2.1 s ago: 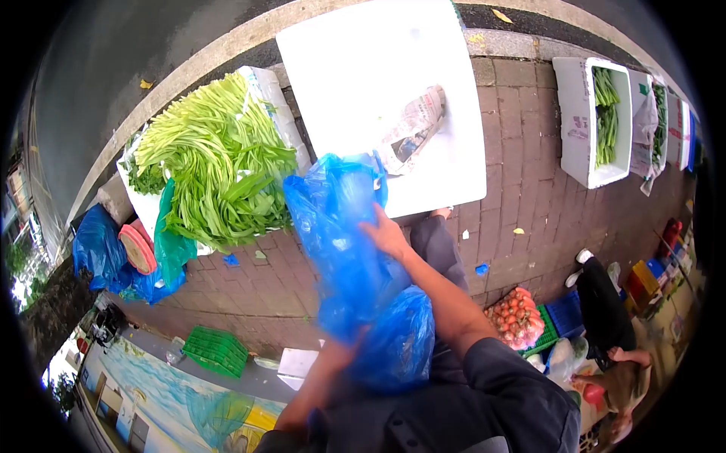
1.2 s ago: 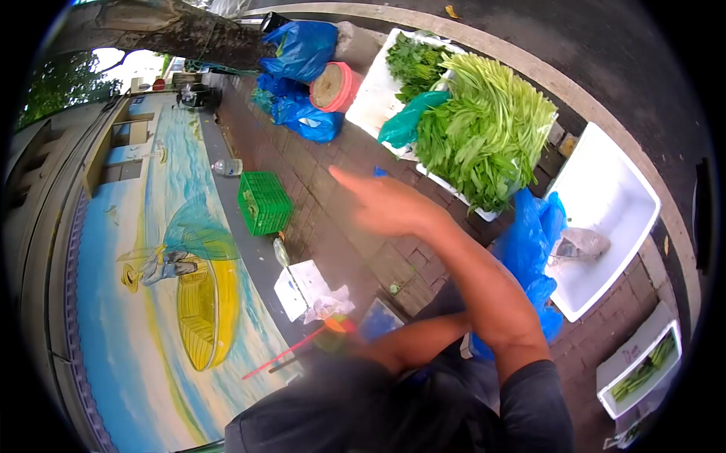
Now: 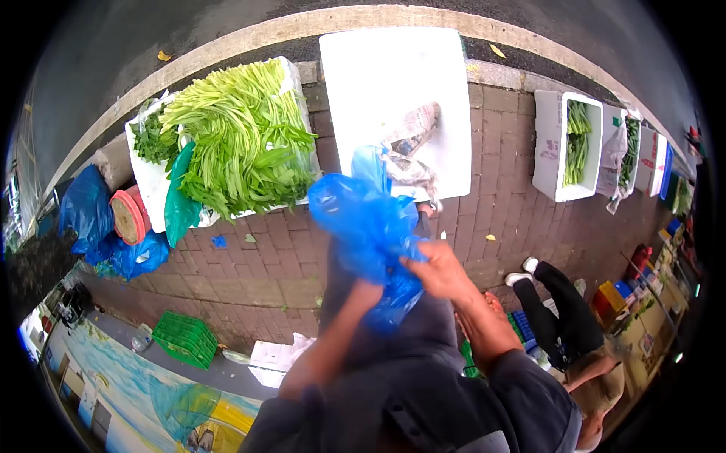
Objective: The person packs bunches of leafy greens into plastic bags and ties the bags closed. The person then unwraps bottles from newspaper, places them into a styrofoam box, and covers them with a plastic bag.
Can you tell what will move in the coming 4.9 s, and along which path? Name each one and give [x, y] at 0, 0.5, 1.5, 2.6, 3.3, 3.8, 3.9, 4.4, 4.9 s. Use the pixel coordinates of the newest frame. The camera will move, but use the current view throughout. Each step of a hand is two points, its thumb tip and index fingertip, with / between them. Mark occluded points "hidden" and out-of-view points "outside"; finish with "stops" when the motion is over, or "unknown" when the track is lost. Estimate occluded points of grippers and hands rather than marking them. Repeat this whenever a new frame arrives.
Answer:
blue plastic bag: [369, 226] [341, 252] hidden [331, 276] [354, 205] [371, 218] [374, 221] [375, 228] [377, 230]
plastic bottle of yellowish liquid: [408, 173] [416, 168] [416, 168] [391, 150] [442, 173] [430, 200] [426, 202] [410, 250] [436, 239]
crumpled newspaper sheet: [408, 173] [416, 168] [416, 168] [391, 150] [442, 173] [430, 200] [426, 202] [410, 250] [436, 239]
right hand: [405, 261]/[396, 255] [400, 300]/[390, 295] [388, 261]/[380, 252] [391, 153]/[398, 138] [449, 170]/[448, 163] [429, 194]/[439, 186] [431, 199]/[439, 189] [460, 247]/[464, 216] [480, 225]/[460, 216]

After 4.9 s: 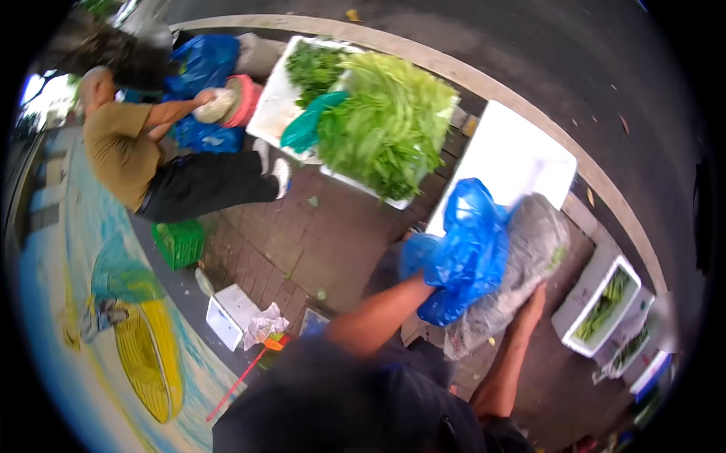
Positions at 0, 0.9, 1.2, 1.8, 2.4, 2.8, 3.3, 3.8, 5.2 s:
blue plastic bag: [465, 251] [422, 244] [432, 242] [434, 239] [432, 236] [432, 250] [441, 249] [448, 238] [437, 197]
plastic bottle of yellowish liquid: [516, 272] [474, 281] [479, 282] [473, 286] [477, 296] [470, 308] [477, 311] [485, 293] [515, 261]
crumpled newspaper sheet: [516, 272] [482, 270] [499, 293] [494, 294] [471, 314] [463, 334] [446, 339] [454, 313] [535, 238]
left hand: [476, 250]/[479, 244] [442, 233]/[450, 226] [477, 260]/[482, 253] [482, 271]/[486, 266] [472, 265]/[475, 261] [467, 268]/[470, 265] [460, 273]/[464, 271] [472, 248]/[475, 248] [395, 212]/[399, 212]
right hand: [541, 283]/[529, 273] [503, 268]/[506, 264] [539, 276]/[532, 272] [532, 291]/[552, 272] [514, 265]/[521, 248] [515, 272]/[514, 270] [515, 276]/[510, 276] [540, 274]/[548, 260] [538, 272]/[547, 263]

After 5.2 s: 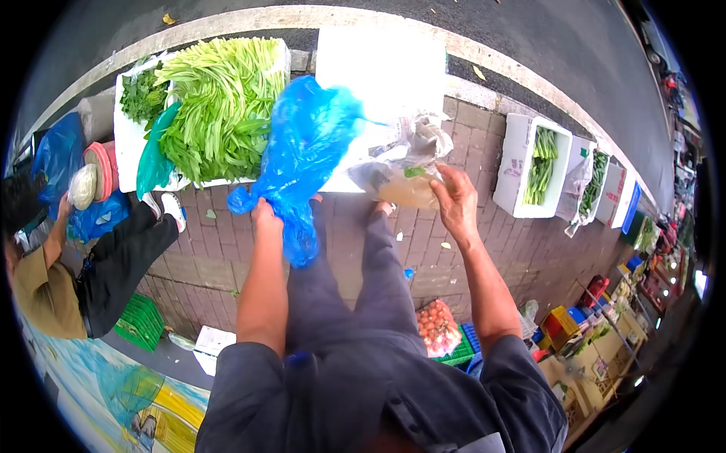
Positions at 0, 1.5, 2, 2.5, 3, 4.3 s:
blue plastic bag: [301, 153] [301, 193] [288, 172] stops
plastic bottle of yellowish liquid: [399, 185] [431, 208] [433, 214] [414, 211] [400, 226] [380, 253]
crumpled newspaper sheet: [411, 149] [441, 177] [445, 181] [436, 187] [418, 189] [336, 134]
left hand: [265, 192]/[271, 189] [335, 261]/[330, 254] [375, 232]/[364, 220] [374, 181]/[376, 182] [393, 190]/[375, 182] [390, 222]/[391, 217]
right hand: [434, 183]/[439, 168] [467, 209]/[476, 196] [469, 212]/[477, 200] [451, 226]/[460, 216] [446, 229]/[454, 218] [426, 235]/[434, 211]

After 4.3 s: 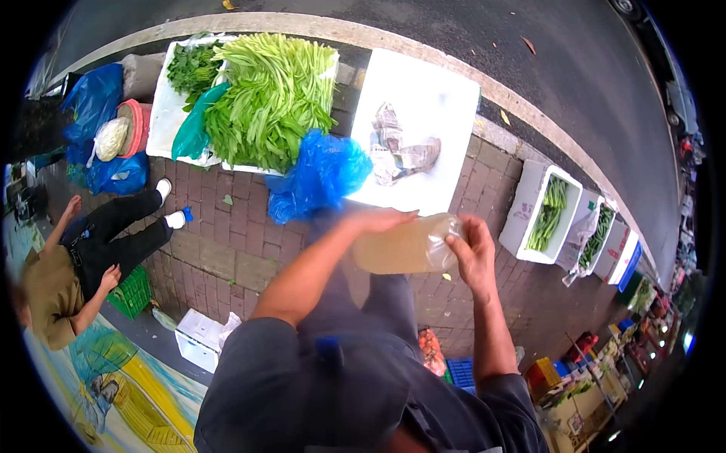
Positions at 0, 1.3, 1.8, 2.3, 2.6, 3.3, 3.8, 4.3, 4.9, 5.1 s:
plastic bottle of yellowish liquid: [408, 245] [348, 232] [349, 231] [350, 221] [365, 182] [383, 167] stops
plastic bottle of yellowish liquid: [413, 159] [413, 159] [403, 161] [406, 171] [417, 174] [428, 197] [426, 216] [437, 239] [423, 250] [432, 260]
crumpled newspaper sheet: [387, 138] [388, 121] [413, 125] stops
crumpled newspaper sheet: [413, 159] [413, 159] [411, 157] [410, 166] [419, 170] [431, 189] [427, 206] [437, 239] [423, 250] [432, 260]
left hand: [413, 228]/[413, 226] [342, 224]/[349, 221] [344, 223]/[347, 223] [346, 216]/[350, 209] [368, 176]/[368, 171] [434, 204]/[409, 177] [427, 215]/[417, 193] [429, 231]/[434, 205] [417, 237]/[431, 219] [421, 242]/[433, 227]
right hand: [448, 239]/[457, 220] [397, 132]/[399, 130] [398, 155]/[412, 171] [411, 164]/[413, 169] [424, 174]/[415, 176] [434, 203]/[436, 204] [455, 222]/[449, 224] [469, 244]/[467, 235] [473, 207]/[493, 175] [488, 187]/[491, 189]

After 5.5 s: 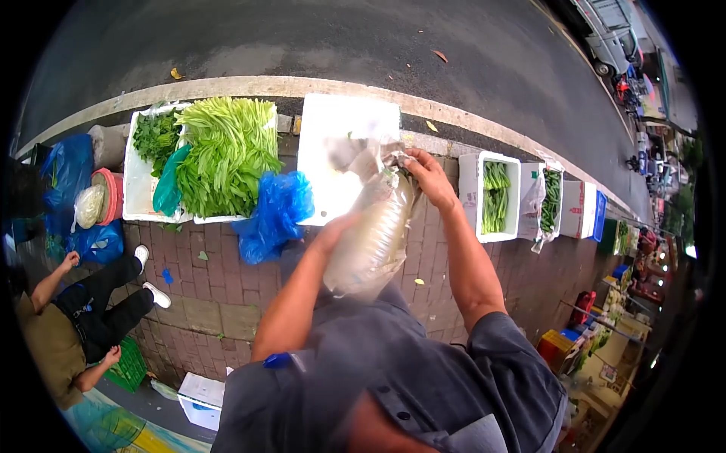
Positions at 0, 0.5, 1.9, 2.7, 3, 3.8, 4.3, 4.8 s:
blue plastic bag: [273, 213] [273, 213] [273, 213] [273, 213] [273, 213] [273, 213] [281, 210] [302, 224]
plastic bottle of yellowish liquid: [372, 232] [374, 242] [364, 230] [371, 241] [392, 214] [384, 198] [353, 181] [348, 172]
crumpled newspaper sheet: [372, 240] [357, 266] [347, 274] [355, 290] [346, 262] [341, 138] stops
left hand: [358, 214]/[369, 213] [369, 218]/[377, 223] [349, 208]/[354, 209] [356, 220]/[364, 222] [342, 215]/[349, 216] [335, 168]/[335, 167] [299, 201]/[281, 204] [320, 230]/[321, 230]
right hand: [403, 164]/[402, 158] [386, 188]/[388, 182] [380, 222]/[375, 217] [401, 182]/[394, 190] [448, 174]/[443, 178] [409, 196]/[411, 202] [364, 202]/[369, 205] [331, 214]/[323, 219]

